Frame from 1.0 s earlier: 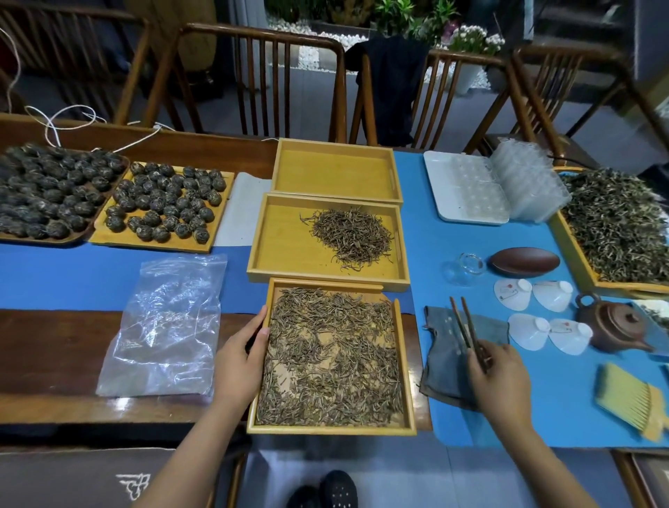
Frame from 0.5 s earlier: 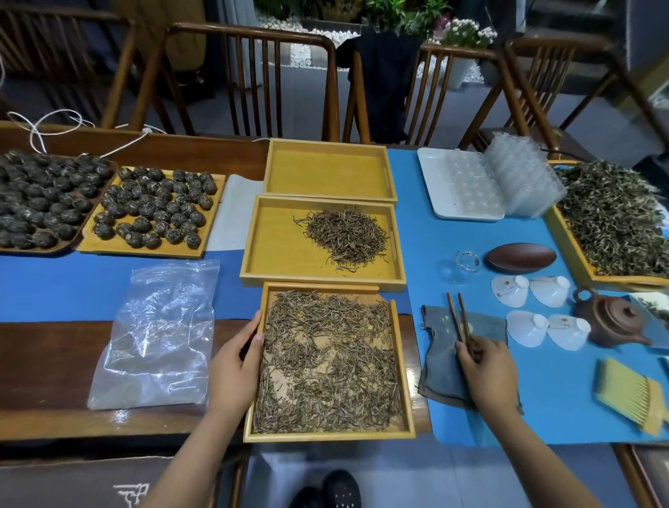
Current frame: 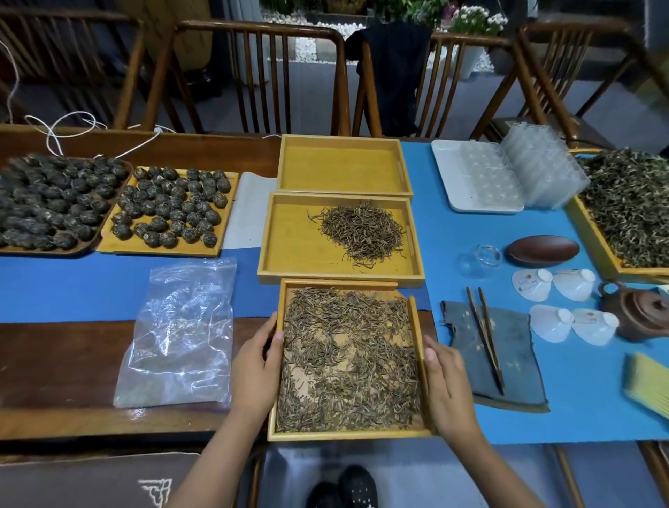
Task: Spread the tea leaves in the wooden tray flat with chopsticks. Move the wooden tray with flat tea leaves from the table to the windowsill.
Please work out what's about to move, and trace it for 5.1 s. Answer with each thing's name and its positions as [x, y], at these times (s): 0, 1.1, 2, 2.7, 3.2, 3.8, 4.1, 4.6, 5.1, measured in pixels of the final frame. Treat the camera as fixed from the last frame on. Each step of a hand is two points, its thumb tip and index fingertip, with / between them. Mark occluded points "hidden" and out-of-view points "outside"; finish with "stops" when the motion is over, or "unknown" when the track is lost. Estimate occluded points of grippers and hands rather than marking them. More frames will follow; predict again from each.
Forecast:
square wooden tray of tea leaves: [350, 358] [248, 231] hidden hidden hidden hidden hidden hidden hidden
left hand: [279, 332]/[277, 312] [75, 198]/[72, 161] unknown
right hand: [425, 354]/[417, 338] [371, 186]/[361, 177] unknown

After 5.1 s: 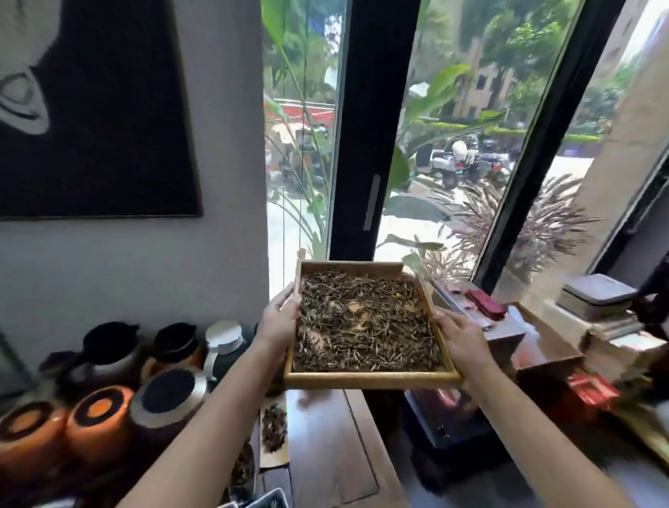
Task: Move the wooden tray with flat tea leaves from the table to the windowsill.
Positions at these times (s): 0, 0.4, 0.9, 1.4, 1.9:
square wooden tray of tea leaves: [366, 322] [356, 360] [353, 449] [349, 459] [347, 461]
left hand: [298, 297]/[297, 284] [299, 343]/[295, 330] [304, 442]/[296, 429] [302, 453]/[294, 442] [299, 453]/[292, 444]
right hand: [433, 313]/[427, 312] [407, 346]/[402, 340] [396, 428]/[389, 422] [391, 441]/[384, 433] [389, 447]/[382, 436]

